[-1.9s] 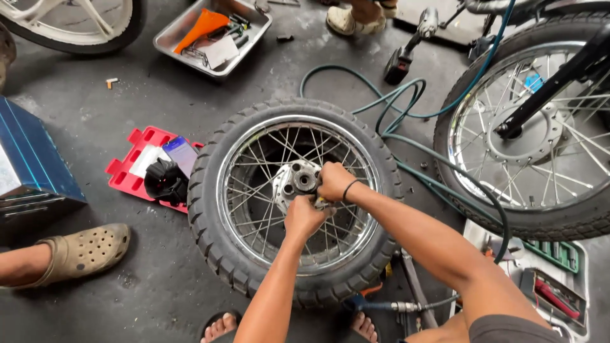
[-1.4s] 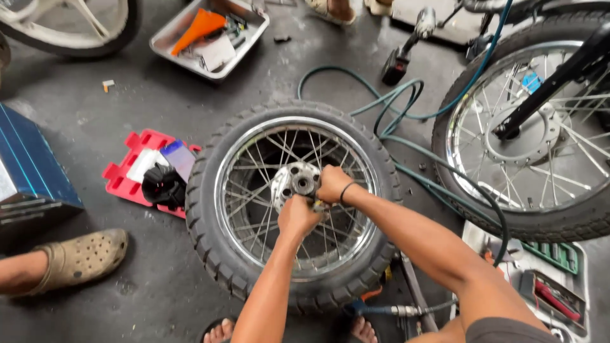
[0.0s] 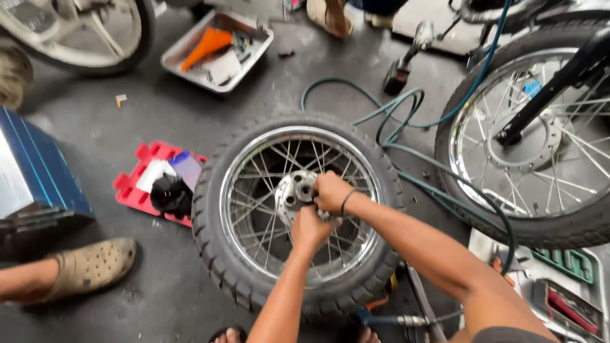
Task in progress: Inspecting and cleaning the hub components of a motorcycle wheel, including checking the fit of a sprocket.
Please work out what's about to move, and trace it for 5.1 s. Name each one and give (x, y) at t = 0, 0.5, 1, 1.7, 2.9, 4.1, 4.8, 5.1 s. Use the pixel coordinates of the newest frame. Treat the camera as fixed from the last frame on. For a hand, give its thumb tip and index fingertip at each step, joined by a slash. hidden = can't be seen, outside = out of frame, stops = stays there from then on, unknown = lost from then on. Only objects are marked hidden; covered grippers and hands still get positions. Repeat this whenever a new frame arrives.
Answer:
folded dark sandpaper strip with yellow backing: (315, 203) (316, 208) (318, 204) (323, 201) (340, 190) (303, 199) stops
left hand: (335, 225)/(322, 215) (323, 231)/(314, 224) (325, 223)/(317, 219) (336, 231)/(325, 215) (327, 228)/(314, 216) (297, 212)/(295, 210) (293, 221)/(283, 211) (292, 220)/(283, 210)
right hand: (314, 201)/(320, 199) (322, 205)/(323, 206) (318, 214)/(315, 211) (327, 203)/(330, 207) (346, 191)/(344, 185) (317, 205)/(317, 201) (316, 201)/(315, 200) (317, 200)/(317, 199)

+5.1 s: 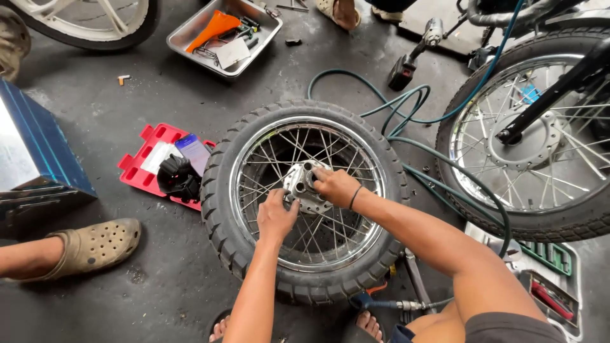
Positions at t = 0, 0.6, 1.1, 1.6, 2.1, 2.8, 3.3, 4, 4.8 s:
folded dark sandpaper strip with yellow backing: (308, 181) (322, 188) (321, 174) (328, 178) (331, 186) (330, 183) (343, 175) (369, 149) (367, 187)
left hand: (297, 203)/(288, 194) (330, 202)/(321, 187) (313, 180)/(313, 178) (329, 182)/(327, 172) (326, 193)/(321, 180) (317, 192)/(317, 190) (320, 196)/(317, 193) (312, 173)/(315, 165) (244, 230)/(246, 220)
right hand: (321, 185)/(322, 185) (323, 189)/(338, 184) (337, 177)/(336, 163) (331, 188)/(332, 177) (337, 204)/(330, 189) (329, 189)/(332, 189) (334, 179)/(332, 175) (358, 151)/(361, 153) (356, 193)/(352, 184)

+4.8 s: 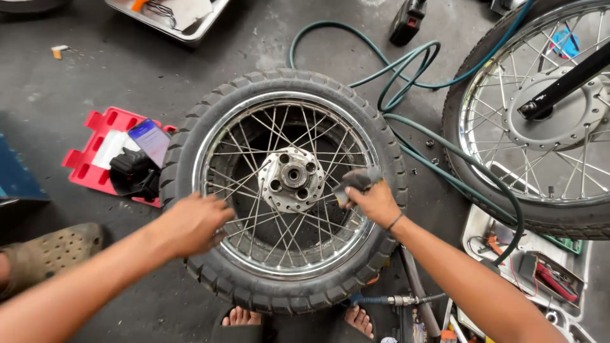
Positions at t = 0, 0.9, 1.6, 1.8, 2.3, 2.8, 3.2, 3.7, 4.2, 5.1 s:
folded dark sandpaper strip with yellow backing: (357, 181) (369, 256) (369, 257) (369, 257) (368, 257) (372, 254) (353, 209) (344, 198) (337, 213) (352, 250)
left hand: (218, 233)/(220, 222) (297, 234)/(299, 202) (296, 230)/(304, 199) (274, 214)/(307, 202) (299, 242)/(304, 203) (300, 259)/(307, 224) (256, 268)/(255, 256) (256, 261)/(255, 253) (298, 207)/(301, 196) (292, 226)/(273, 201)
right hand: (345, 189)/(341, 177) (353, 247)/(356, 241) (352, 248)/(356, 243) (352, 248)/(356, 243) (352, 248)/(356, 243) (357, 245)/(360, 238) (335, 209)/(335, 200) (333, 198)/(328, 192) (327, 218)/(328, 214) (341, 253)/(344, 245)

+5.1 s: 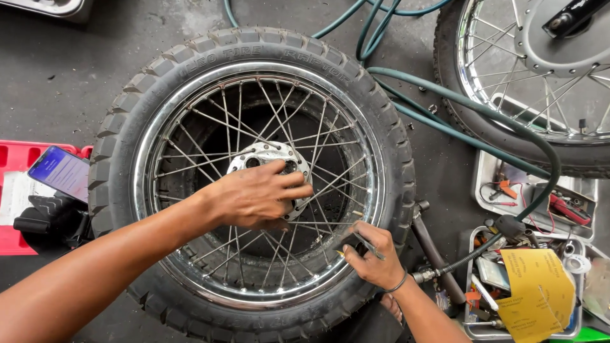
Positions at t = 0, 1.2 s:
left hand: (286, 232)/(258, 208) (307, 199)/(281, 176)

